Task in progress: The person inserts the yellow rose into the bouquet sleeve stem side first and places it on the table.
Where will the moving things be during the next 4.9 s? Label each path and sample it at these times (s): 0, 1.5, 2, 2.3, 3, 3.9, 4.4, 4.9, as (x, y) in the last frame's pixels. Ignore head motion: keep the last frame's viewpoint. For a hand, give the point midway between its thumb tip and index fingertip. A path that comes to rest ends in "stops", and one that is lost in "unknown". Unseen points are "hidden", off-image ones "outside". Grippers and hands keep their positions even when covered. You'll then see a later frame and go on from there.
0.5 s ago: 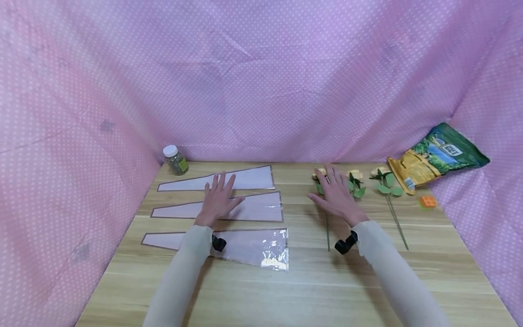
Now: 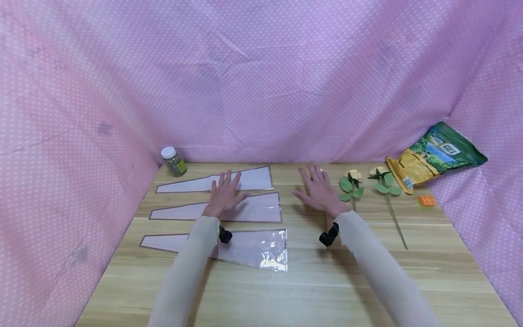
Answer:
left hand: (241, 184) (254, 182) (257, 185) (258, 185) (259, 183) (260, 182) (259, 178) (261, 177)
right hand: (296, 180) (276, 182) (275, 183) (274, 183) (270, 175) (269, 167) stops

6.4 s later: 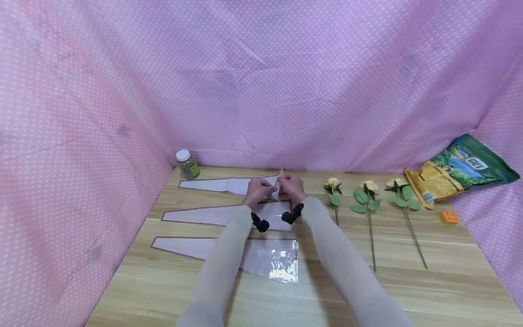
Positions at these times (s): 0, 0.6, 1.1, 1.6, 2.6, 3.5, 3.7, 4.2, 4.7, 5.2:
right hand: (277, 181) (277, 181) (281, 181) (287, 184) (285, 182) (323, 181) (333, 184) (343, 201) (340, 217) (336, 224)

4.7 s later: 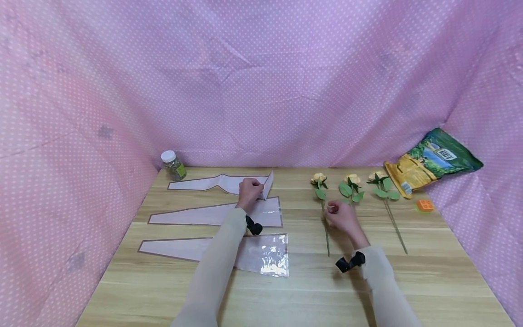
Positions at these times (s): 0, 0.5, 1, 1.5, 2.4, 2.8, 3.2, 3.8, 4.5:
yellow rose with stem: (323, 202) (323, 202) (324, 202) (327, 198) (342, 181) (344, 177) (344, 174) (341, 170) (336, 169)
right hand: (326, 210) (323, 217) (324, 218) (326, 213) (332, 197) (334, 190) (335, 183) (332, 176) (326, 172)

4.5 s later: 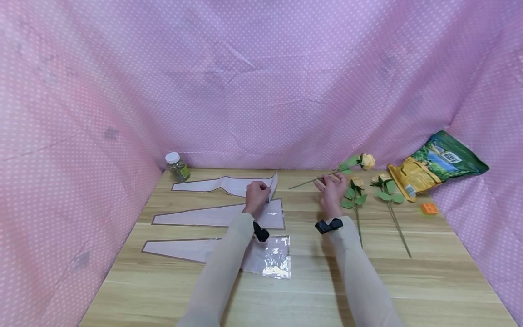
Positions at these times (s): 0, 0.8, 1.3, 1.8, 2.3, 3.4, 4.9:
yellow rose with stem: (338, 171) (322, 170) (315, 171) (311, 173) (306, 177) (304, 179) (291, 179)
left hand: (268, 191) (269, 191) (271, 190) (275, 189) (276, 189) (277, 189) (281, 189)
right hand: (329, 175) (311, 173) (304, 175) (300, 176) (296, 179) (302, 177) (294, 177)

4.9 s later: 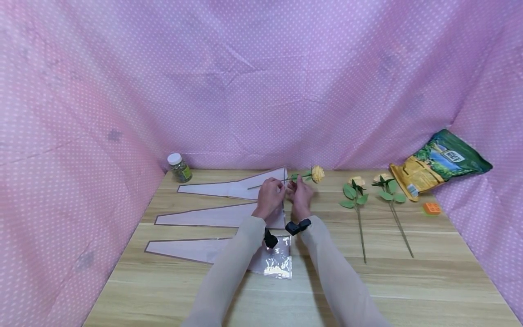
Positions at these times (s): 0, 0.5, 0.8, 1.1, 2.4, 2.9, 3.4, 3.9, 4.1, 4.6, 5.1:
yellow rose with stem: (292, 179) (293, 180) (295, 179) (293, 179) (289, 179) (288, 180) (282, 182) (284, 181) (283, 180) (280, 181) (277, 182)

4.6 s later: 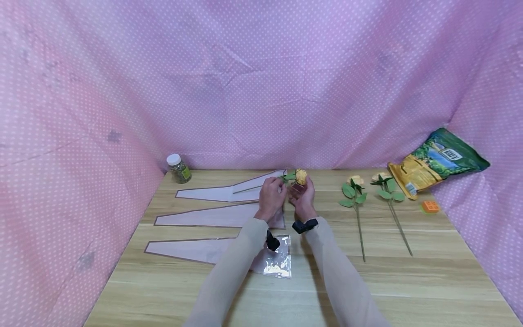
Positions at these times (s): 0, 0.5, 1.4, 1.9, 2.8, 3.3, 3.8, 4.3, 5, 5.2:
yellow rose with stem: (279, 181) (276, 182) (275, 184) (274, 184) (271, 185) (267, 186) stops
right hand: (301, 179) (300, 177) (299, 178) (299, 178) (294, 180) (290, 181) (287, 182) stops

